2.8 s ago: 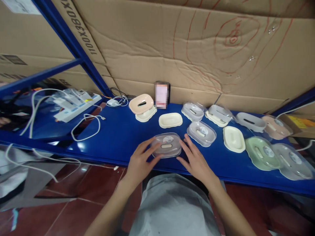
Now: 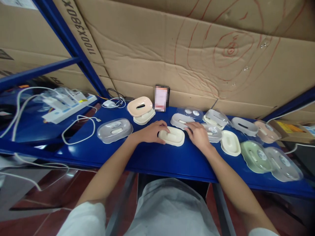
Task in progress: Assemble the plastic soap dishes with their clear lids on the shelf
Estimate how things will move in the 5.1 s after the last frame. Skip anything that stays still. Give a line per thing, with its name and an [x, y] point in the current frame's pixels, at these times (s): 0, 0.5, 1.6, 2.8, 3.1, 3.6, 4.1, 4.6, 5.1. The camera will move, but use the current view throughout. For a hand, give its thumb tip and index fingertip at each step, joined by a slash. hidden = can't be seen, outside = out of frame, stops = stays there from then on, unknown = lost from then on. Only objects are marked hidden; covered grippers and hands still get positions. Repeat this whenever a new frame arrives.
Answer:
grey slotted soap dish insert: [182, 121] [180, 120] [174, 134] [171, 137] [166, 148] stops
clear lid with sticker: [195, 113] [195, 113] [195, 113] [195, 113] [189, 113] [181, 116] [179, 115] [177, 118] [176, 122]
cream soap dish base: hidden hidden [171, 120] [171, 120] [170, 120] [173, 127] stops
left hand: [165, 144]/[170, 134] [172, 133]/[170, 119] [154, 125]/[163, 124] [168, 146]/[168, 139] [166, 128]/[168, 125] [167, 131]/[170, 120] [167, 132]/[166, 130] [168, 132]/[167, 129] [168, 132]/[170, 121]
right hand: [186, 128]/[184, 125] [183, 127]/[181, 125] [177, 140]/[177, 141] [182, 133]/[174, 130] [192, 119]/[193, 109] [186, 122]/[183, 117] [186, 120]/[183, 115] [173, 124]/[174, 115] [176, 128]/[178, 120]

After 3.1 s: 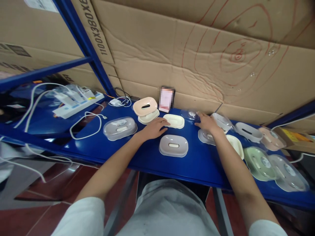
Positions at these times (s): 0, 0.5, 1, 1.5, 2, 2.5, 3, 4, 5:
grey slotted soap dish insert: [173, 145] [173, 145] [173, 145] [173, 145] [173, 145] [173, 145] [173, 145] [173, 145] [169, 153]
clear lid with sticker: [193, 115] [186, 118] [184, 117] [181, 120] [180, 124] [177, 127] [179, 129] [179, 126] [170, 150]
cream soap dish base: [174, 121] [177, 128] [177, 129] [176, 129] [176, 129] [176, 129] [179, 132] [176, 129] [176, 129]
left hand: [169, 129]/[171, 126] [170, 132]/[174, 121] [170, 133]/[170, 131] [171, 133]/[170, 130] [171, 133]/[174, 122] [171, 134]/[174, 124] [172, 133]/[177, 124] [170, 130]/[173, 119] [164, 161]/[168, 146]
right hand: [195, 121]/[197, 112] [189, 125]/[186, 119] [190, 122]/[186, 117] [177, 126]/[178, 116] [179, 130]/[181, 121] [177, 135]/[177, 125] [180, 141]/[177, 124] [187, 133]/[185, 121] [177, 168]/[171, 156]

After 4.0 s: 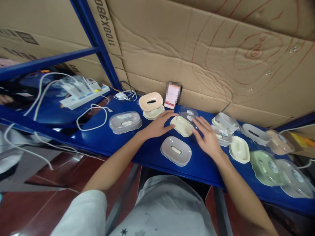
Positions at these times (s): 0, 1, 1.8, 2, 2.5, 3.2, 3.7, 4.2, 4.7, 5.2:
grey slotted soap dish insert: [176, 150] [174, 150] [129, 140] stops
clear lid with sticker: [185, 123] [175, 147] [129, 137] stops
cream soap dish base: [182, 127] [182, 127] [182, 127] [182, 127] [173, 140] hidden hidden hidden hidden hidden
peach slotted soap dish insert: [151, 102] [151, 102] [151, 102] [151, 102] [151, 101] [172, 135] [173, 141] stops
clear lid with sticker: hidden hidden hidden hidden hidden [144, 100] [144, 100] [143, 101] [146, 105] [172, 119]
cream soap dish base: [154, 113] [154, 113] [154, 113] [154, 113] [154, 113] [154, 113] [151, 113] [157, 125] stops
left hand: [175, 127]/[179, 116] [168, 157]/[173, 143] [138, 149]/[129, 138] [164, 152]/[168, 139] [171, 151]/[174, 149] [168, 146]/[171, 138] [171, 149]/[171, 142] [172, 152]/[174, 143] [172, 152]/[173, 144] [171, 150]/[164, 126]
right hand: [193, 130]/[191, 118] [180, 165]/[177, 152] [187, 126]/[184, 121] [179, 119]/[173, 116] [155, 107]/[152, 108] [175, 149]/[166, 143] [160, 112]/[151, 110] [156, 105]/[148, 99] [148, 112]/[144, 103] [177, 131]/[175, 119]

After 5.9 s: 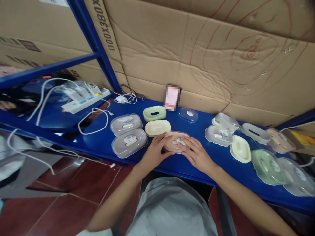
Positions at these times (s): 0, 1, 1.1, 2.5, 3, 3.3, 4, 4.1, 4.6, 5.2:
peach slotted soap dish insert: [177, 144] [177, 144] [176, 144] [139, 107] stops
clear lid with sticker: [178, 141] [177, 142] [177, 142] [139, 104] stops
cream soap dish base: [158, 128] [158, 128] [158, 128] [175, 145] hidden hidden hidden hidden hidden hidden
green slotted soap dish insert: [155, 113] [155, 113] [155, 113] [182, 128] [175, 142] [175, 142] [176, 143] [176, 143] [174, 143] [192, 122]
clear lid with sticker: [188, 115] [188, 115] [188, 115] [188, 115] [188, 115] [188, 115] [189, 127] [184, 131] [176, 141] [193, 119]
left hand: [172, 152]/[172, 136] [173, 154]/[174, 136] [174, 155]/[175, 137] [173, 158]/[177, 153] [171, 153]/[175, 144] [171, 153]/[174, 143] [169, 152]/[172, 143] [169, 152]/[171, 139] [170, 152]/[168, 135] [140, 158]/[140, 148]
right hand: [184, 152]/[177, 143] [182, 154]/[174, 145] [182, 155]/[176, 144] [186, 135]/[182, 132] [178, 154]/[173, 149] [177, 155]/[175, 150] [189, 132]/[188, 123] [187, 140]/[183, 128] [176, 154]/[170, 143] [193, 133]/[190, 121]

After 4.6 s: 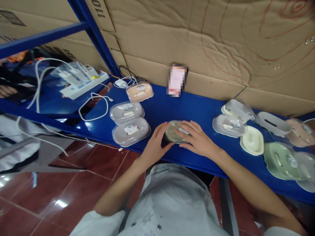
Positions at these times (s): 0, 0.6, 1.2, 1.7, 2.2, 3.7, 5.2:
grey slotted soap dish insert: [131, 132] [134, 130] [159, 110] stops
clear lid with sticker: [131, 130] [135, 128] [159, 107] stops
green slotted soap dish insert: [178, 132] [199, 110] [208, 99] stops
clear lid with sticker: [180, 130] [200, 107] [209, 97] stops
grey soap dish with clear lid: [228, 126] [228, 126] [228, 126] [206, 114] [193, 107] stops
cream soap dish base: [227, 111] [227, 111] [227, 111] [224, 121] [221, 131] hidden hidden
grey slotted soap dish insert: [239, 111] [239, 111] [239, 111] [229, 113] [228, 113] [198, 126] [193, 129]
clear lid with sticker: [242, 109] [242, 109] [242, 109] [233, 110] [239, 112] [230, 117] [195, 127]
left hand: [173, 141]/[171, 124] [141, 147]/[141, 137] [192, 147]/[201, 134] [193, 123]/[193, 121] [215, 144]/[218, 142] [190, 138]/[200, 124] [187, 140]/[199, 119]
right hand: [179, 144]/[173, 132] [199, 123]/[197, 108] [231, 123]/[229, 112] [230, 116]/[231, 114] [231, 116]/[231, 116] [197, 138]/[187, 131] [196, 143]/[189, 130]

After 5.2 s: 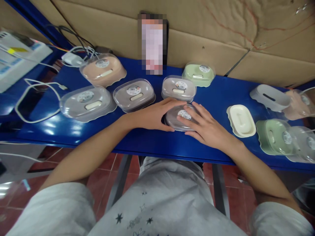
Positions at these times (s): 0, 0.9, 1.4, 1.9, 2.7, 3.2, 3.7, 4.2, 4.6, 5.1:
grey slotted soap dish insert: [181, 119] [222, 93] stops
clear lid with sticker: [183, 115] [224, 89] stops
cream soap dish base: [241, 121] [241, 121] [200, 128] [184, 128] hidden hidden hidden hidden hidden hidden
grey slotted soap dish insert: [270, 98] [270, 98] [257, 88] [197, 115] [190, 116] [189, 116] [188, 115] [186, 116] stops
clear lid with sticker: hidden hidden hidden [278, 106] [253, 99] [246, 98] [224, 104] [187, 115] stops
left hand: [175, 131]/[188, 103] [182, 134]/[195, 124] [185, 136]/[188, 131] [179, 128]/[192, 117] [179, 128]/[186, 120] [179, 128]/[184, 119] [179, 127]/[189, 103] [179, 130]/[189, 96] [178, 129]/[188, 99] [177, 130]/[187, 101]
right hand: [187, 132]/[177, 119] [237, 103]/[230, 99] [254, 98]/[257, 89] [194, 130]/[185, 123] [251, 95]/[254, 95] [235, 104]/[248, 90] unknown

